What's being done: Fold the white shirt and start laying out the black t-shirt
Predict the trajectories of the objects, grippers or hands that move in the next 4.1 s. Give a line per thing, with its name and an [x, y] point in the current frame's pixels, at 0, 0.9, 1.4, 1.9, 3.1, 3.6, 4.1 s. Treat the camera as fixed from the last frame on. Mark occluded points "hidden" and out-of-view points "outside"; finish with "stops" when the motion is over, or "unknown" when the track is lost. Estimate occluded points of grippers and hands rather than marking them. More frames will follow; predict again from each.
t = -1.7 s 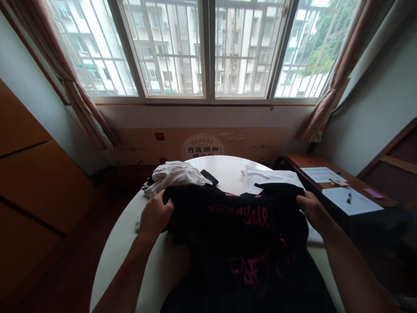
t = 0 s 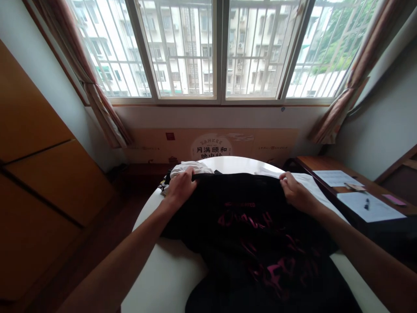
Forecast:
black t-shirt with pink lettering: [261, 254] hidden hidden [257, 238] [246, 240] [249, 240] [253, 240]

